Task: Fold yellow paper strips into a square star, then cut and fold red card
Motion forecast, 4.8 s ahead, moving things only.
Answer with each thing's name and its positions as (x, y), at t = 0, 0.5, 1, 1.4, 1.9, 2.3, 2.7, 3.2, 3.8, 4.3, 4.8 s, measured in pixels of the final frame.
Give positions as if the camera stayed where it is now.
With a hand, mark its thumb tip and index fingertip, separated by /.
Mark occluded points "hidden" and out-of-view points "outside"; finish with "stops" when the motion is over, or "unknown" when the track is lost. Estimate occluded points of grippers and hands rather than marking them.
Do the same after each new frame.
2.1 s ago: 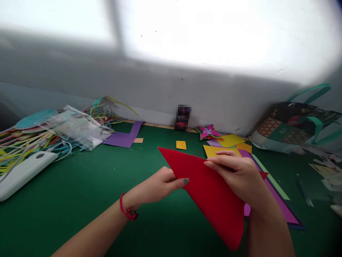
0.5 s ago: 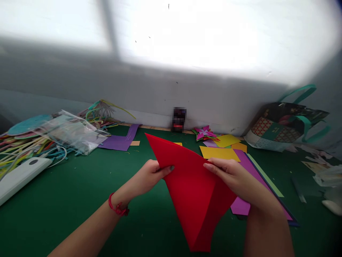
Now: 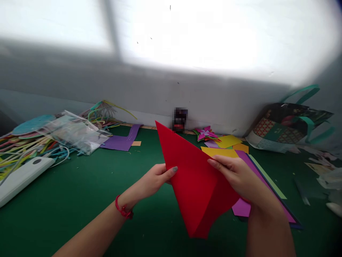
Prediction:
red card sheet: (198, 180) (198, 182) (198, 179) (198, 175) (197, 171) (198, 171) (199, 171) (198, 197) (202, 190) (203, 190) (210, 200)
left hand: (177, 166)/(186, 169) (178, 166)/(186, 178) (182, 169)/(189, 176) (182, 171)/(189, 181) (181, 171)/(185, 185) (182, 175)/(188, 186) (184, 180)/(193, 182) (172, 159)/(176, 161) (175, 162)/(177, 162) (175, 162)/(177, 163) (179, 166)/(184, 167)
right hand: (212, 162)/(206, 170) (212, 156)/(211, 166) (215, 152)/(207, 155) (214, 149)/(205, 149) (214, 146)/(205, 147) (217, 147)/(210, 145) (217, 146)/(209, 146) (199, 165)/(198, 176) (203, 162)/(197, 164) (201, 160)/(197, 157) (194, 165)/(193, 173)

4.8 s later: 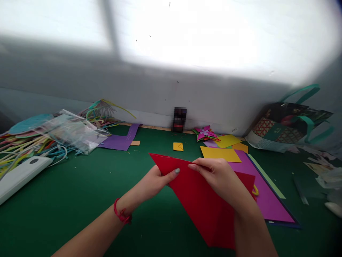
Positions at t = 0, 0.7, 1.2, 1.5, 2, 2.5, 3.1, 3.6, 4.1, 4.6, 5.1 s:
red card sheet: (209, 201) (220, 197) (223, 201) stops
left hand: (178, 166)/(183, 167) (172, 168)/(178, 163) (175, 171)/(180, 167) (178, 172)/(184, 175) (178, 169)/(185, 184) (171, 164)/(180, 196) (175, 168)/(177, 195) (180, 178)/(173, 191) (180, 177)/(177, 192) (180, 174)/(176, 188) (180, 177)/(183, 192)
right hand: (194, 165)/(192, 173) (196, 167)/(194, 172) (199, 169)/(191, 169) (204, 170)/(197, 170) (208, 170)/(199, 171) (207, 171)/(199, 171) (207, 173)/(199, 173) (207, 174)/(198, 174) (207, 172)/(198, 172) (207, 172)/(199, 172) (209, 173)/(201, 173)

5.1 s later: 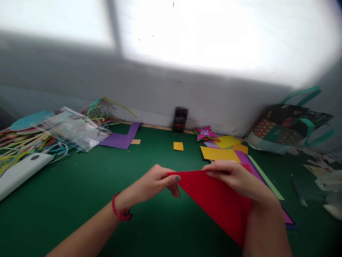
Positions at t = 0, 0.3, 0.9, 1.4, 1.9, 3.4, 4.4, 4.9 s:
left hand: (181, 175)/(184, 190) (179, 171)/(181, 195) (181, 182)/(184, 191) (181, 183)/(189, 184) (180, 186)/(192, 181) (183, 181)/(196, 184) (181, 180)/(181, 195) (186, 177)/(192, 173)
right hand: (209, 172)/(202, 173) (209, 173)/(202, 174) (209, 175)/(200, 177) (208, 176)/(199, 177) (206, 177)/(197, 180) (213, 176)/(205, 178) (212, 174)/(204, 174) (208, 170)/(199, 169)

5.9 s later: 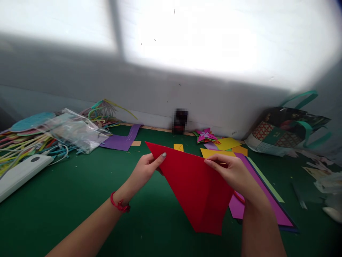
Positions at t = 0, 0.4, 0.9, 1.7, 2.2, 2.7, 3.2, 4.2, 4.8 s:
red card sheet: (199, 186) (195, 188) (191, 186) (192, 187) (192, 188) (192, 188) (196, 195) (202, 202) (202, 199)
left hand: (168, 155)/(171, 163) (172, 161)/(173, 160) (168, 159)/(168, 156) (170, 159)/(170, 157) (170, 159)/(170, 157) (169, 159)/(170, 158) (165, 159)/(165, 173) (163, 164)/(162, 183) (160, 155)/(155, 185)
right hand: (208, 161)/(204, 165) (205, 163)/(200, 165) (209, 163)/(206, 170) (208, 164)/(204, 168) (208, 164)/(205, 169) (207, 164)/(204, 169) (208, 164)/(206, 169) (212, 166)/(209, 172) (212, 165)/(208, 172)

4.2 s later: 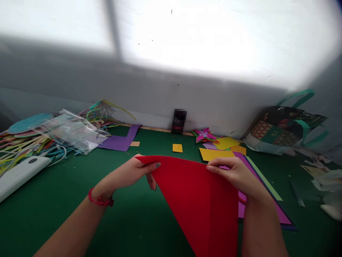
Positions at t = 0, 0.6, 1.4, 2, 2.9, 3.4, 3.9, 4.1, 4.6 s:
red card sheet: (200, 201) (200, 199) (200, 202) (199, 202) (200, 201) (202, 200) (195, 184) (197, 197) (197, 197)
left hand: (160, 164)/(160, 183) (157, 155)/(153, 185) (162, 166)/(152, 188) (166, 170)/(151, 191) (161, 167)/(164, 177) (165, 169)/(166, 182) (171, 172)/(168, 187) (171, 170)/(173, 179) (174, 173)/(173, 188)

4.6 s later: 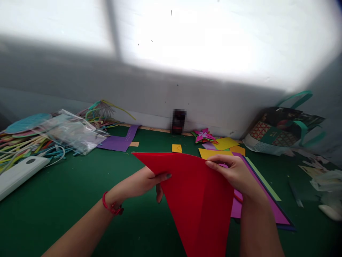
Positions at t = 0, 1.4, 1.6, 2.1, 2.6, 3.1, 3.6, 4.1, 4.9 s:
red card sheet: (196, 197) (196, 194) (195, 190) (191, 185) (191, 181) (190, 188) (188, 190) (188, 188) (185, 171)
left hand: (173, 174)/(172, 189) (170, 172)/(173, 183) (168, 167)/(164, 197) (175, 182)/(171, 196) (178, 184)/(178, 191) (174, 178)/(177, 183) (171, 178)/(167, 189) (171, 178)/(169, 190) (170, 167)/(174, 174)
right hand: (209, 161)/(205, 165) (210, 162)/(206, 167) (211, 162)/(206, 166) (209, 160)/(206, 163) (208, 159)/(205, 160) (205, 159)/(201, 161) (203, 160)/(199, 162) (200, 162)/(196, 170) (201, 154)/(195, 153)

